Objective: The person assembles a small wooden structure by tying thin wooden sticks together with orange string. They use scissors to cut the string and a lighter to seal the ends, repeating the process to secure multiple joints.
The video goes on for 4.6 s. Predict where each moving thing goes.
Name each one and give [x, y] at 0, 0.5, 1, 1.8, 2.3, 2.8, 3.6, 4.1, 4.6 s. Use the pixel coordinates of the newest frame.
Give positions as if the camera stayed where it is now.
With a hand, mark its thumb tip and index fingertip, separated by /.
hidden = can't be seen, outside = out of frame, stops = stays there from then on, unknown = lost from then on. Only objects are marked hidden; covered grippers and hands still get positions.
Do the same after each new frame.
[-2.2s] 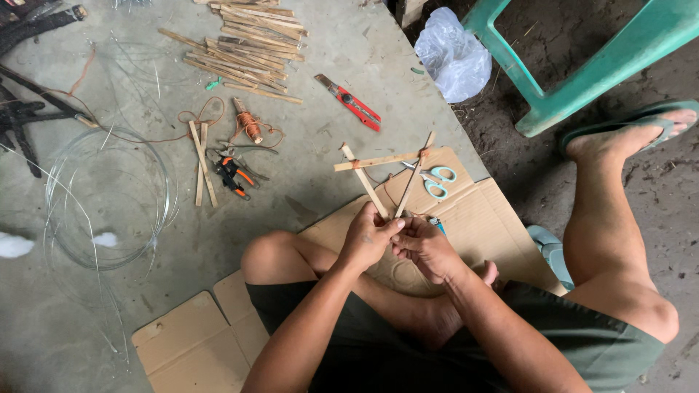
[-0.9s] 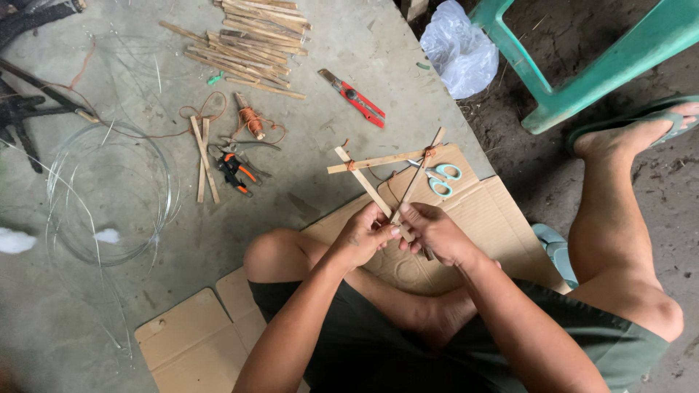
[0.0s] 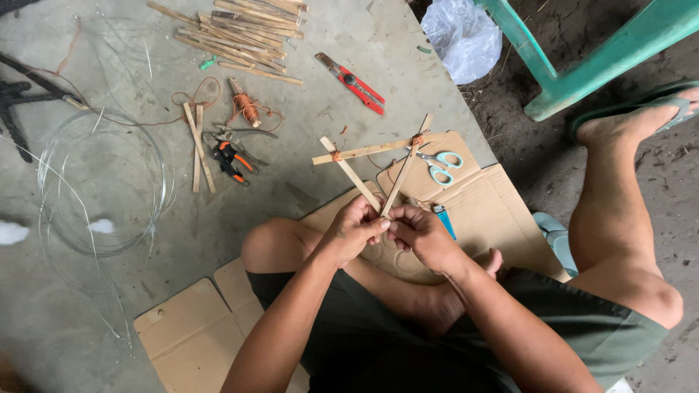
triangular wooden stick frame: [379, 171] [370, 175] [378, 173] [374, 167] [389, 153] [412, 147] [386, 161] [387, 165] [382, 158]
left hand: [387, 222]/[385, 209] [392, 227]/[383, 208] [395, 225]/[386, 205] [388, 215]/[386, 204] [383, 202]/[383, 198] [369, 184]/[372, 188] [342, 187]/[347, 186] [345, 187]/[351, 187] [335, 179]/[345, 180]
right hand: [390, 225]/[384, 221] [391, 219]/[388, 217] [388, 205]/[385, 215] [392, 196]/[390, 211] [390, 192]/[384, 203] [383, 180]/[375, 188] [369, 190]/[367, 187] [367, 192]/[365, 187] [364, 185]/[362, 182]

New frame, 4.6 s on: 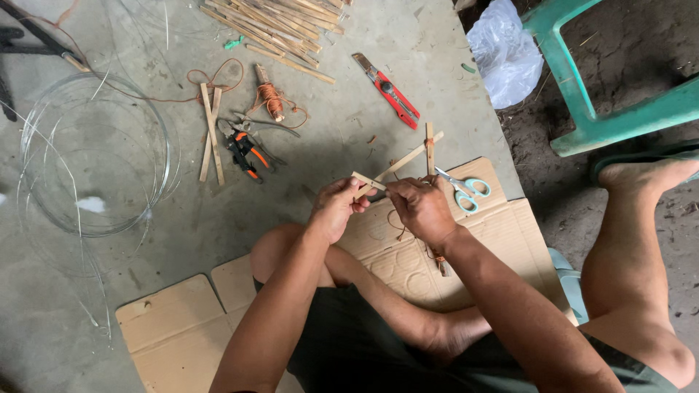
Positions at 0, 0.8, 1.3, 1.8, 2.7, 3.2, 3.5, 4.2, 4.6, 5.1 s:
triangular wooden stick frame: [413, 168] [395, 160] [394, 158] [356, 139] [365, 148] [418, 182] [435, 188] [478, 219] [478, 222] [477, 286]
left hand: [358, 181]/[368, 184] [358, 169]/[360, 175] [353, 169]/[355, 173] [315, 160]/[316, 164] [322, 164]/[323, 168] [372, 199]/[375, 203] [385, 211]/[388, 214] [412, 234]/[416, 237] [412, 234]/[417, 241] [414, 249]/[414, 256]
right hand: [391, 195]/[389, 191] [454, 219]/[456, 215] [435, 255]/[458, 226] [460, 237]/[470, 226] [658, 243]/[650, 240] [421, 239]/[418, 238] [422, 230]/[417, 228] [433, 239]/[432, 226] [434, 241]/[433, 227] [458, 228]/[451, 218]

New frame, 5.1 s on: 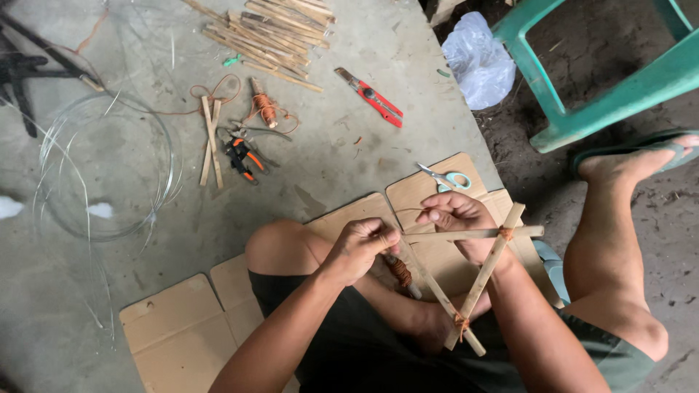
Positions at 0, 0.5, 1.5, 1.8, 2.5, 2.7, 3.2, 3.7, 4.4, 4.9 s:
triangular wooden stick frame: [457, 263] [447, 273] [400, 250] [400, 246] [385, 187] [400, 152] [463, 189] [418, 284] [431, 148] [477, 233]
left hand: [397, 233]/[398, 240] [396, 238]/[400, 234] [359, 218]/[356, 223] [363, 216]/[356, 220] [352, 172]/[343, 177] [357, 149]/[352, 157] [390, 173]/[392, 180] [389, 235]/[382, 234] [387, 145]/[379, 155] [411, 190]/[411, 197]
right hand: [437, 214]/[431, 206] [416, 225]/[411, 223] [463, 198]/[458, 198] [463, 189]/[459, 189] [467, 208]/[461, 209] [422, 246]/[415, 248] [405, 237]/[398, 234] [461, 178]/[460, 176] [410, 229]/[401, 229] [437, 201]/[428, 196]

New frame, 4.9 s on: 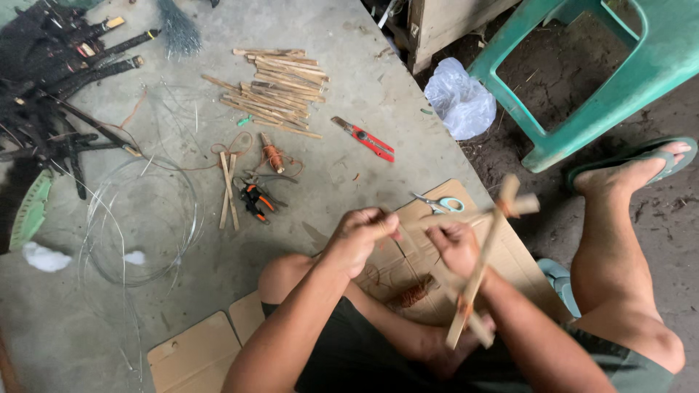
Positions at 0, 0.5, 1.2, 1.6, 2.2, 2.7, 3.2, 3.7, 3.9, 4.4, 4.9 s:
triangular wooden stick frame: [461, 251] [384, 269] [389, 189] [444, 175] [422, 307] [389, 250] [422, 194] [444, 210] [444, 247] [390, 294] [421, 211]
left hand: [394, 217]/[396, 224] [377, 238]/[369, 239] [369, 188]/[365, 193] [379, 175]/[382, 187] [390, 249]/[385, 249] [379, 222]/[374, 225] [391, 190]/[385, 198] [386, 203]/[389, 214] [387, 221]/[388, 229] [381, 250]/[371, 253] [384, 204]/[378, 214]
right hand: [426, 228]/[419, 224] [438, 226]/[433, 221] [411, 242]/[405, 243] [390, 244]/[382, 242] [429, 226]/[425, 224] [424, 238]/[419, 233] [401, 235]/[396, 233] [402, 234]/[397, 232] [407, 236]/[403, 235] [418, 239]/[417, 239] [395, 247]/[394, 245]

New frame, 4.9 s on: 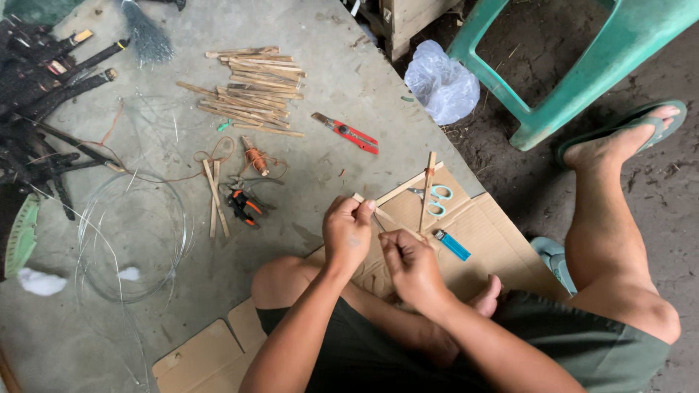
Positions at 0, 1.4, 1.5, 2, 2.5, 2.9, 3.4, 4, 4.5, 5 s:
triangular wooden stick frame: [408, 205] [412, 291] [410, 291] [435, 298] [422, 283] [418, 324] [422, 366] [417, 369] [411, 345] [413, 335]
orange string wound on a wooden stick: [401, 287] [401, 287] [401, 287] [410, 284] [420, 280] [449, 175] [409, 239] [380, 246] [406, 325] [390, 303]
left hand: [371, 200]/[366, 210] [385, 253]/[381, 263] [387, 252]/[382, 263] [411, 258]/[405, 267] [396, 248]/[390, 255] [400, 273]/[394, 277] [419, 312]/[407, 310] [407, 320]/[401, 318] [391, 293]/[389, 292] [379, 277]/[379, 281]
right hand: [384, 243]/[383, 241] [424, 295]/[420, 289] [420, 293]/[419, 288] [427, 289]/[425, 276] [463, 296]/[450, 280] [492, 228]/[473, 213] [445, 265]/[437, 246] [394, 269]/[387, 260] [431, 333]/[421, 324] [410, 315]/[391, 308]

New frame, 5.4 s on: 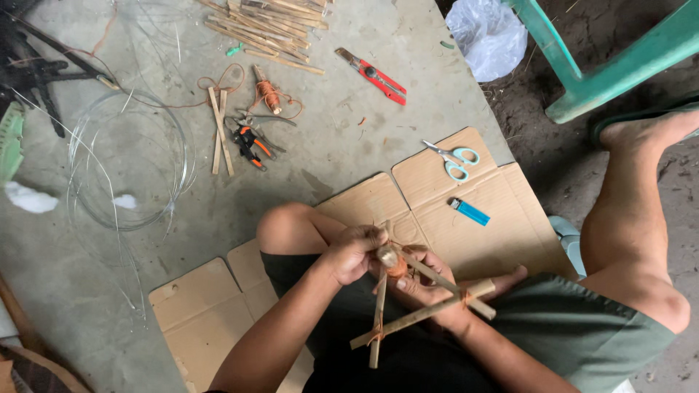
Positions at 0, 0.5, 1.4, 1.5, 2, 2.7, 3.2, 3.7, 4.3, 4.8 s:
triangular wooden stick frame: [411, 293] [406, 372] [417, 320] [417, 318] [395, 304] [400, 316] [404, 310] [406, 315] [406, 309] [404, 296]
orange string wound on a wooden stick: [394, 263] [403, 350] [407, 286] [409, 277] [502, 162] [543, 252] [495, 151] [450, 137] [456, 139] [409, 197]
left hand: [384, 232]/[387, 242] [420, 296]/[434, 301] [429, 237]/[427, 244] [427, 238]/[425, 245] [420, 258]/[408, 257] [421, 268]/[410, 266] [421, 263]/[412, 265] [426, 273]/[414, 268] [415, 260]/[411, 261] [412, 241]/[412, 239]
right hand: [397, 282]/[403, 257] [413, 351]/[411, 326] [440, 300]/[404, 307] [451, 302]/[407, 302] [506, 201]/[496, 139] [540, 271]/[530, 251] [473, 170]/[480, 176] [431, 161]/[436, 161] [428, 159]/[437, 161] [391, 214]/[399, 203]

